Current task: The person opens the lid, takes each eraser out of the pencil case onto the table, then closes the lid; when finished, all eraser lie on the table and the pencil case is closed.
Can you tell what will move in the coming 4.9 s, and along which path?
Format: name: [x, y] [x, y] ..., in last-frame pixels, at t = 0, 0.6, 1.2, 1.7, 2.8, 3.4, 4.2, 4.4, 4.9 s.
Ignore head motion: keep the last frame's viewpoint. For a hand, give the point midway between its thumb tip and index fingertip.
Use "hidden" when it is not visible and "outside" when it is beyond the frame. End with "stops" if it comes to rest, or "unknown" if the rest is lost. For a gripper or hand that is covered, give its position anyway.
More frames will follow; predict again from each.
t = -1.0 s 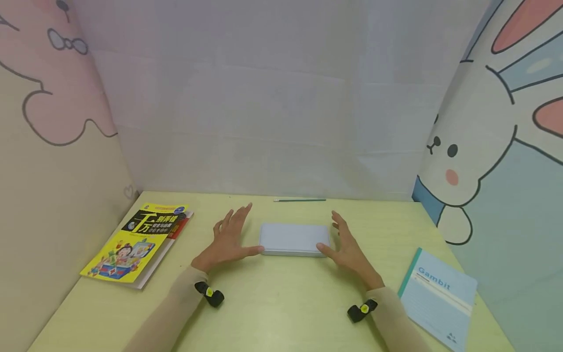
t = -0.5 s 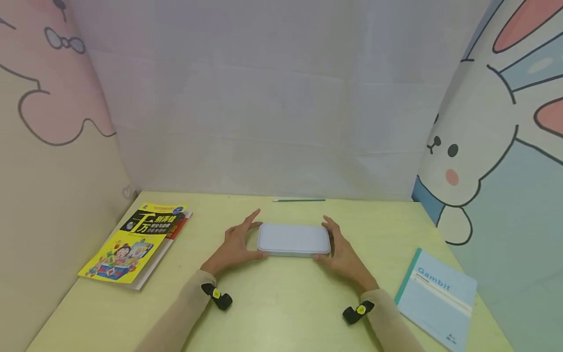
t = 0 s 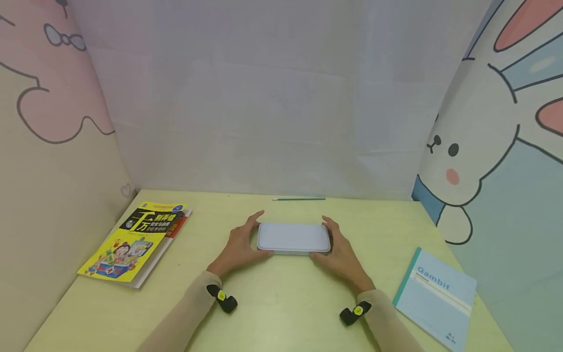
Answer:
right hand: [315, 235] [313, 235] [312, 235] [311, 236] [313, 234] [321, 216] [321, 197] [319, 198] [318, 206]

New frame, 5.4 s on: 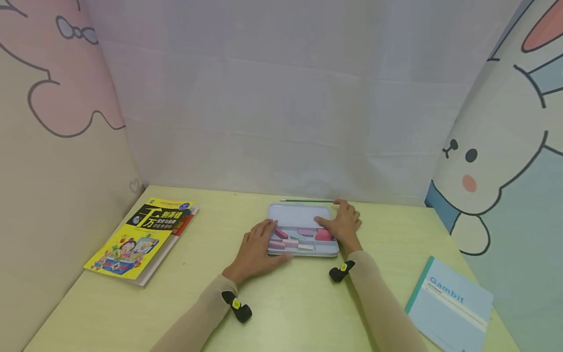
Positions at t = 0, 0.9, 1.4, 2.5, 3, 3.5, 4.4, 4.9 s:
light pink eraser: [323, 232] [323, 232] [319, 233] [320, 233] [321, 233] [330, 231] [342, 226] [343, 229]
right hand: [324, 210] [323, 213] [316, 234] [314, 238] [314, 236] [327, 228] [344, 220] [348, 226]

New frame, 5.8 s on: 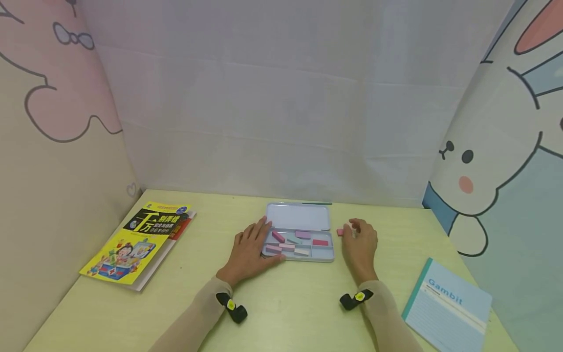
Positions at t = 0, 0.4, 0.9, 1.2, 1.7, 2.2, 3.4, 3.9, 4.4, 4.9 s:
dark pink eraser: [320, 242] [320, 242] [320, 242] [319, 242] [323, 238] [349, 228] [361, 231] stops
right hand: [346, 224] [326, 231] [321, 241] [320, 241] [322, 236] [349, 224] [361, 232] [360, 230] [352, 213] [334, 213]

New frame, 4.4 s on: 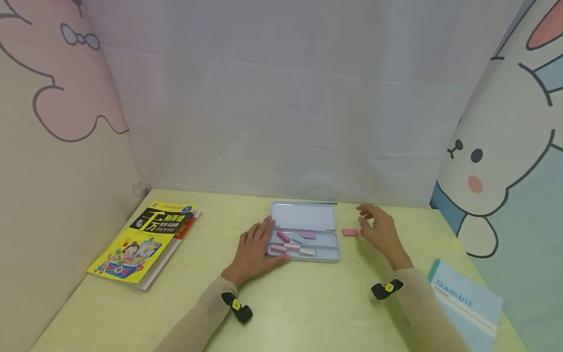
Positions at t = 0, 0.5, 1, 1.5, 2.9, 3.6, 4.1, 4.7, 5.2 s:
rose pink eraser: [283, 236] [283, 236] [283, 236] [283, 236] [293, 230] [319, 229] [333, 231] [351, 238] [351, 240]
right hand: [358, 213] [339, 213] [309, 222] [291, 230] [289, 225] [316, 226] [333, 228] [354, 234] [355, 238]

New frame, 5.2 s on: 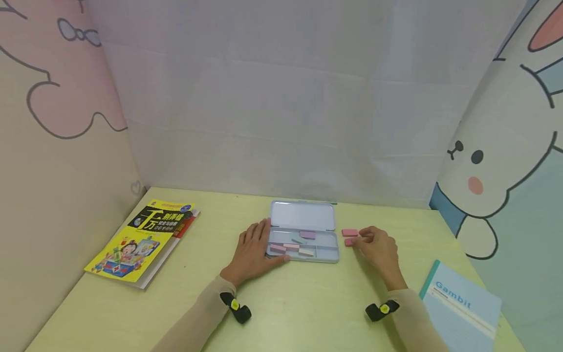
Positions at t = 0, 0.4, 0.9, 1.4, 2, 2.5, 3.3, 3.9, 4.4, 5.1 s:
pale pink eraser: [278, 248] [278, 248] [278, 248] [278, 248] [278, 248] [278, 248] [276, 247] [276, 246] [284, 242] [300, 240]
right hand: [355, 238] [357, 238] [358, 238] [346, 231] [315, 232] [295, 239] [277, 246] [273, 245] [280, 228] [300, 238]

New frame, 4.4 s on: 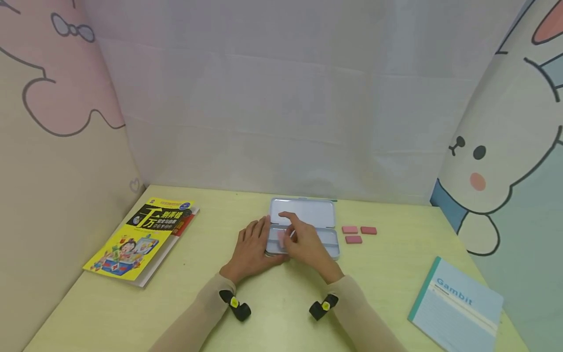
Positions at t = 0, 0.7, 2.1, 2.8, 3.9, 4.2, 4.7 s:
pale pink eraser: [284, 240] [300, 237] [359, 234] [370, 238] stops
right hand: [279, 226] [300, 236] [360, 230] [373, 233] [377, 236] [375, 233] [353, 227]

